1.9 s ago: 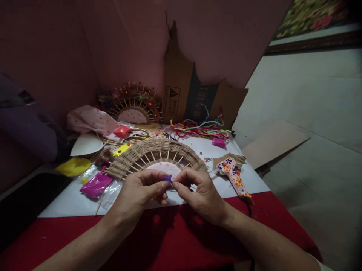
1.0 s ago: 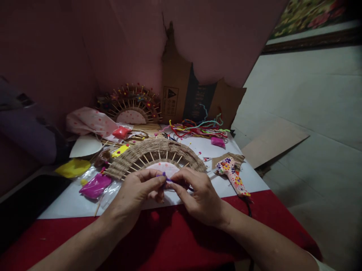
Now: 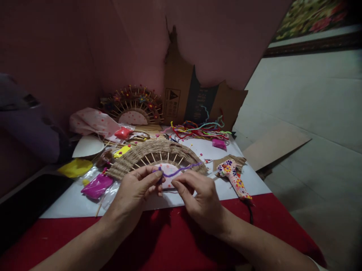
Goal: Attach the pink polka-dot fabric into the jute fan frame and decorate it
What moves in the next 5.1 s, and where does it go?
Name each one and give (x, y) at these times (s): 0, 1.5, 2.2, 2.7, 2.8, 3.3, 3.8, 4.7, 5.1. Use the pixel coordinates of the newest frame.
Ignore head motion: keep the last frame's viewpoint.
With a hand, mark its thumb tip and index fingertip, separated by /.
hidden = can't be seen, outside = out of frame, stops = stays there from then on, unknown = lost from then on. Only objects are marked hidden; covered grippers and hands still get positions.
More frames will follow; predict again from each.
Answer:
purple pipe cleaner: (169, 175) (165, 178) (167, 185) (166, 182) (166, 184) (167, 181) (167, 182) (167, 186) (168, 193)
left hand: (165, 172)/(164, 175) (171, 183)/(167, 185) (172, 180)/(171, 184) (173, 185)/(171, 182) (172, 184)/(171, 184) (172, 187)/(169, 192) (170, 189)/(170, 192) (173, 185)/(168, 194) (175, 187)/(170, 197)
right hand: (178, 183)/(175, 187) (178, 187)/(168, 187) (182, 188)/(172, 187) (179, 185)/(174, 186) (180, 187)/(172, 186) (180, 180)/(176, 179) (183, 186)/(173, 187) (180, 189)/(172, 190) (181, 188)/(175, 192)

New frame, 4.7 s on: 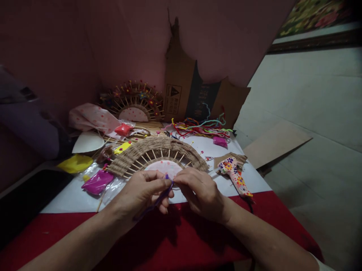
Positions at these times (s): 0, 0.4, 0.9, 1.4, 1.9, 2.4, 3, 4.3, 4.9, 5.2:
purple pipe cleaner: (169, 182) (169, 190) (166, 176) (168, 172) (169, 174) (171, 179) (168, 176) (165, 175) stops
left hand: (175, 182)/(170, 191) (176, 184)/(171, 194) (171, 177)/(164, 186) (169, 173)/(168, 177) (168, 172)/(170, 172) (171, 176)/(171, 178) (174, 182)/(171, 176) (170, 173)/(166, 177) stops
right hand: (182, 185)/(173, 187) (182, 185)/(176, 188) (170, 188)/(175, 194) (172, 179)/(174, 181) (175, 179)/(173, 183) (176, 182)/(171, 186) (176, 181)/(172, 185) (173, 183)/(169, 189) (174, 186)/(169, 191) (173, 187)/(169, 191)

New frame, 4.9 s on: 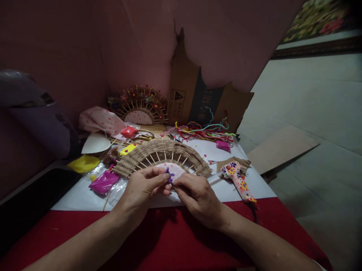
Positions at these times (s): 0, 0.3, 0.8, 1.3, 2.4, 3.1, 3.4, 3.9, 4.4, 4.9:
purple pipe cleaner: (170, 176) (169, 177) (167, 179) (171, 180) (175, 185) (181, 192) (174, 183) (172, 182) (170, 181) (174, 188)
left hand: (174, 176)/(170, 177) (174, 176)/(169, 178) (173, 175)/(166, 177) (177, 180)/(172, 181) (178, 185)/(169, 180) (184, 196)/(176, 165) (178, 183)/(173, 164) (174, 182)/(171, 168) (170, 180)/(172, 168) (177, 188)/(180, 174)
right hand: (178, 188)/(172, 193) (177, 189)/(172, 193) (174, 196)/(171, 197) (174, 196)/(170, 198) (187, 189)/(178, 192) (180, 180)/(185, 184) (177, 185)/(183, 190) (176, 191)/(181, 194) (182, 188)/(177, 189) (181, 187)/(178, 188)

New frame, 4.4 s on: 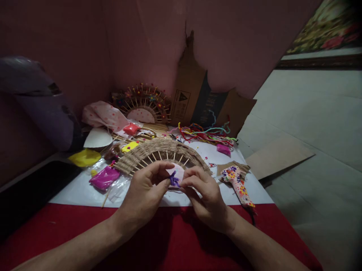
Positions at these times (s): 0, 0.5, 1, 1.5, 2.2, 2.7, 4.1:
purple pipe cleaner: (174, 180) (178, 188) (178, 179) (179, 178) (180, 178) (181, 176) (181, 179)
left hand: (174, 180)/(176, 168) (180, 188)/(184, 174) (183, 181)/(177, 169) (187, 185)/(180, 169) (181, 177)/(178, 169) (178, 173)/(174, 177) (184, 178)/(179, 179)
right hand: (185, 188)/(180, 189) (185, 187)/(181, 187) (180, 182)/(180, 182) (182, 179)/(184, 180) (185, 178)/(183, 182) (185, 176)/(184, 180) (183, 179)/(181, 177)

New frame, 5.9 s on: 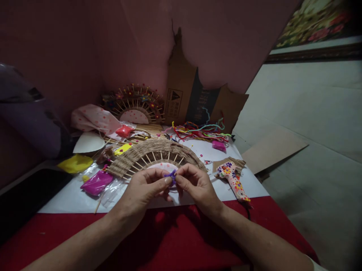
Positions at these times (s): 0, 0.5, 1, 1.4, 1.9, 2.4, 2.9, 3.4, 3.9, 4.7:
left hand: (175, 178)/(175, 180) (173, 179)/(169, 190) (176, 180)/(168, 190) (179, 186)/(176, 186) (176, 185)/(171, 190) (172, 176)/(170, 181) (174, 182)/(173, 182) (169, 174)/(171, 179) (174, 184)/(172, 185) (174, 181)/(169, 185)
right hand: (176, 177)/(178, 180) (178, 184)/(174, 187) (175, 180)/(173, 181) (178, 179)/(178, 181) (179, 183)/(179, 189) (182, 177)/(179, 178) (178, 183)/(177, 186) (177, 178)/(179, 182) (179, 183)/(176, 183) (181, 182)/(179, 184)

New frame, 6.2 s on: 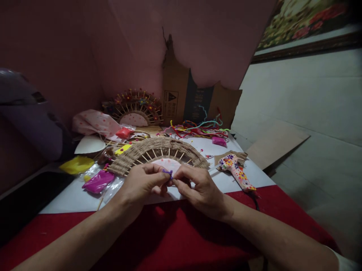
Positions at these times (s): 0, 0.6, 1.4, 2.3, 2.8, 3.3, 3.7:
purple pipe cleaner: (169, 174) (170, 172) (173, 165) (172, 171) (171, 172) (171, 171) (172, 169)
left hand: (174, 174)/(168, 179) (174, 175)/(172, 173) (167, 159)/(172, 166) (181, 177)/(177, 186) (179, 181)/(176, 187) (181, 180)/(175, 188) (180, 177)/(182, 174)
right hand: (178, 180)/(175, 186) (177, 178)/(177, 183) (182, 171)/(180, 177) (176, 165)/(181, 173) (174, 169)/(177, 177) (175, 167)/(176, 176) (177, 167)/(178, 175)

